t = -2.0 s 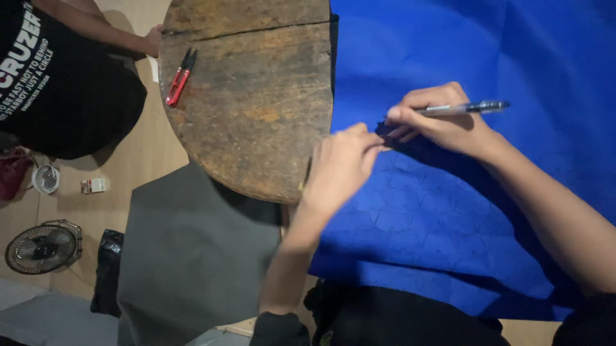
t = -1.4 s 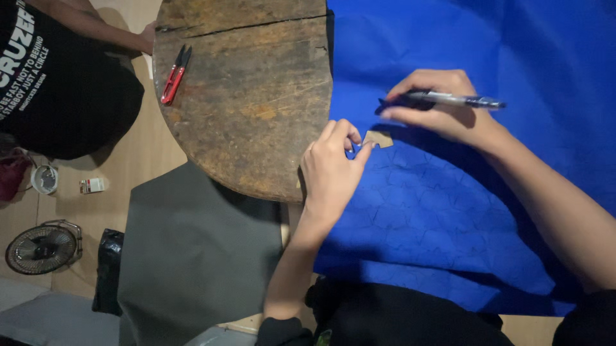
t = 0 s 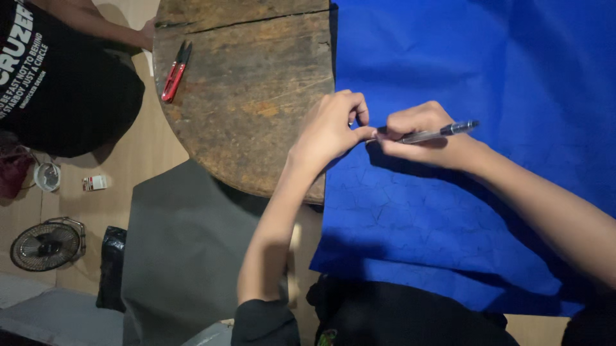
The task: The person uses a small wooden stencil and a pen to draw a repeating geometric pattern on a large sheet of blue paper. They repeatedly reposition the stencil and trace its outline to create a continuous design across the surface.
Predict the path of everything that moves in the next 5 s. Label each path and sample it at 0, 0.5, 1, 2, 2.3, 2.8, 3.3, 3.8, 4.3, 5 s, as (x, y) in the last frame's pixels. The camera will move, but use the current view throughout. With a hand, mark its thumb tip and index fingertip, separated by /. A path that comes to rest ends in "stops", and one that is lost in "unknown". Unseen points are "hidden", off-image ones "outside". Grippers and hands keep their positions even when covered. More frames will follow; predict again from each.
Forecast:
clear and black pen: (425, 135) (419, 141) (425, 138) (427, 143) (431, 140) (428, 140) (433, 135) (438, 131) (460, 98) (483, 64)
left hand: (373, 136)/(361, 124) (370, 134)/(361, 126) (375, 135)/(378, 115) (376, 135)/(378, 126) (376, 135)/(379, 121) (376, 136)/(382, 118) (375, 134)/(377, 131) (376, 136)/(377, 132) (378, 133)/(383, 133) (400, 159)/(401, 144)
right hand: (376, 145)/(400, 149) (371, 150)/(400, 152) (374, 146)/(404, 151) (379, 149)/(407, 155) (381, 141)/(410, 149) (380, 140)/(411, 150) (382, 142)/(414, 148) (386, 146)/(422, 144) (406, 116)/(445, 119) (432, 53)/(451, 70)

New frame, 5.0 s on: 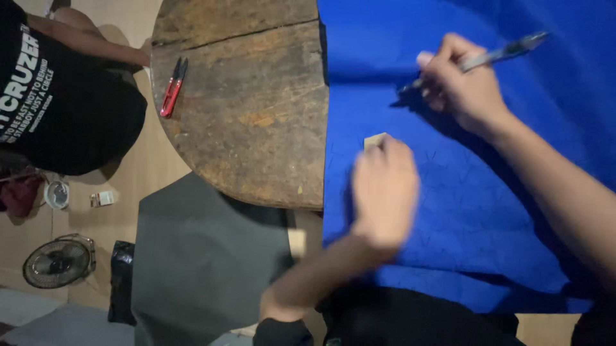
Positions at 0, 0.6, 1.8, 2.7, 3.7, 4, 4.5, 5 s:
clear and black pen: (472, 64) (476, 80) (462, 105) (452, 107) (462, 101) (472, 103) (514, 87) (503, 104)
small wooden stencil: (376, 142) (414, 139) (410, 143) (410, 142) (410, 140) (411, 141) (420, 142) (415, 138)
left hand: (396, 162)/(396, 147) (481, 187)/(434, 143) (485, 184)/(427, 147) (481, 183)/(429, 150) (483, 188)/(426, 145) (478, 188)/(426, 143) (403, 145)/(422, 145) (407, 159)/(422, 137)
right hand: (421, 57)/(440, 72) (423, 71)/(443, 90) (398, 133)/(433, 124) (402, 120)/(434, 124) (408, 114)/(446, 117) (422, 118)/(456, 118) (442, 103)/(471, 109) (438, 103)/(458, 116)

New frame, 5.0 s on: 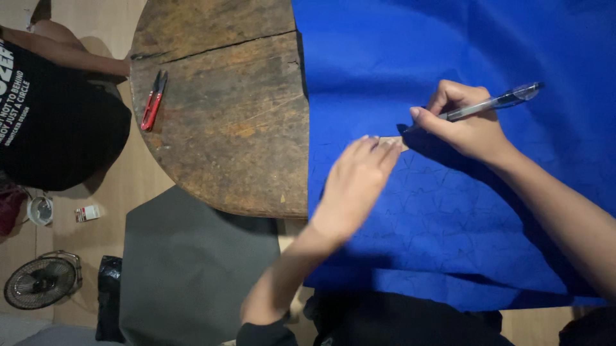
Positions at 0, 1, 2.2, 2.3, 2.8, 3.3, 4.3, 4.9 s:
clear and black pen: (474, 109) (474, 113) (436, 107) (434, 109) (436, 107) (443, 108) (459, 109) (467, 117)
left hand: (386, 165)/(400, 143) (414, 173)/(395, 145) (403, 167)/(400, 159) (404, 168)/(401, 161) (401, 169)/(399, 155) (401, 166)/(398, 149) (382, 149)/(390, 147) (384, 147)/(391, 144)
right hand: (414, 109)/(433, 121) (412, 115)/(432, 125) (384, 119)/(399, 125) (382, 123)/(399, 129) (385, 118)/(408, 128) (394, 120)/(420, 126) (403, 118)/(435, 126) (408, 127)/(442, 133)

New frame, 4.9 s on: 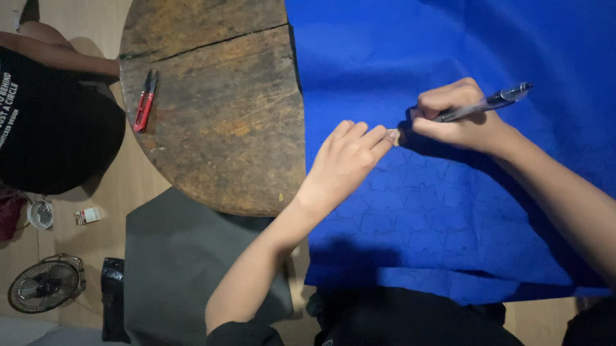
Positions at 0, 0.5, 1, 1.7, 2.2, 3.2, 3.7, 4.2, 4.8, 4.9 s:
clear and black pen: (469, 110) (470, 116) (468, 130) (466, 127) (453, 135) (451, 145) (450, 148) (441, 151) (447, 150) (455, 136)
left hand: (383, 143)/(391, 140) (380, 148)/(389, 141) (381, 147)/(386, 142) (393, 138)/(387, 142) (388, 135)/(371, 127) (390, 141)/(373, 125) (388, 137)/(372, 122) (386, 142)/(372, 131) (382, 141)/(372, 133) (379, 138)/(375, 128)
right hand: (408, 122)/(443, 127) (411, 125)/(447, 129) (402, 133)/(442, 141) (407, 138)/(440, 142) (394, 137)/(428, 148) (393, 141)/(423, 155) (393, 141)/(424, 155) (386, 152)/(402, 154) (391, 152)/(413, 153) (400, 138)/(423, 146)

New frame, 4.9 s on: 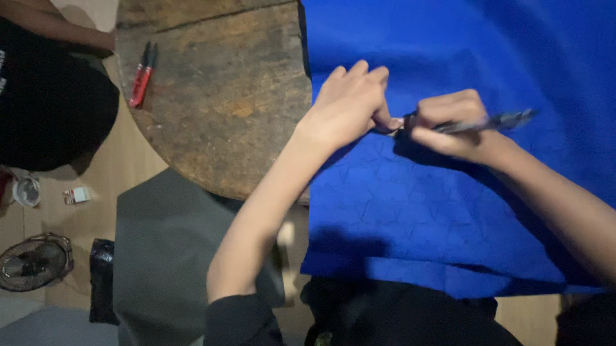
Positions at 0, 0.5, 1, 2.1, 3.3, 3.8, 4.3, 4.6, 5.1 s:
clear and black pen: (467, 126) (488, 89) (499, 127) (462, 132) (478, 124) (478, 124) (479, 126) (464, 134) (466, 136)
small wooden stencil: (395, 126) (417, 117) (421, 116) (417, 109) stops
left hand: (386, 126)/(383, 115) (376, 124)/(401, 99) (405, 166)/(385, 105) (405, 177)/(387, 104) (407, 172)/(383, 99) stops
right hand: (409, 127)/(432, 136) (422, 87)/(424, 81) (428, 119)/(419, 121) (392, 143)/(430, 147) (407, 128)/(450, 132) (410, 126)/(452, 130) (409, 137)/(451, 138) (397, 139)/(437, 142) (398, 143)/(431, 147)

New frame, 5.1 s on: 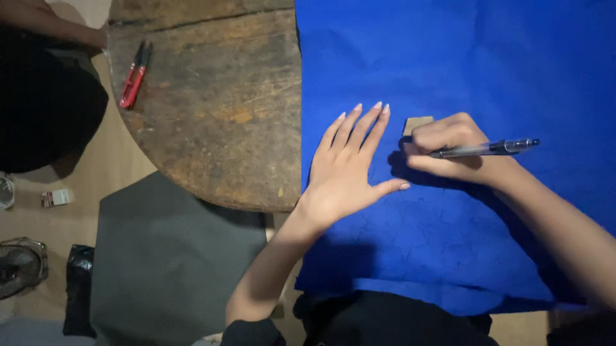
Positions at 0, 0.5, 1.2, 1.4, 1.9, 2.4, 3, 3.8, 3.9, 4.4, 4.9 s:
clear and black pen: (472, 151) (517, 120) (508, 147) (510, 150) (493, 169) (490, 176) (493, 171) (493, 173) (493, 173) (563, 129) (474, 130)
small wooden stencil: (418, 126) (427, 132) (439, 147) (438, 149) (420, 160) stops
left hand: (410, 184)/(387, 111) (421, 191)/(420, 149) (469, 208)/(454, 161) (471, 221)/(451, 177) (462, 218)/(435, 178) (457, 219)/(429, 175) (464, 208)/(432, 164) (429, 210)/(420, 177) (436, 209)/(430, 174) (445, 203)/(432, 160) (460, 212)/(434, 173)
right hand: (402, 156)/(435, 161) (465, 100)/(460, 121) (444, 156)/(433, 139) (448, 156)/(436, 140) (434, 171)/(422, 157) (435, 169)/(421, 159) (439, 164)/(424, 156) (437, 164)/(422, 156) (436, 165)/(422, 157) (524, 91)/(488, 104) (408, 135)/(450, 142)

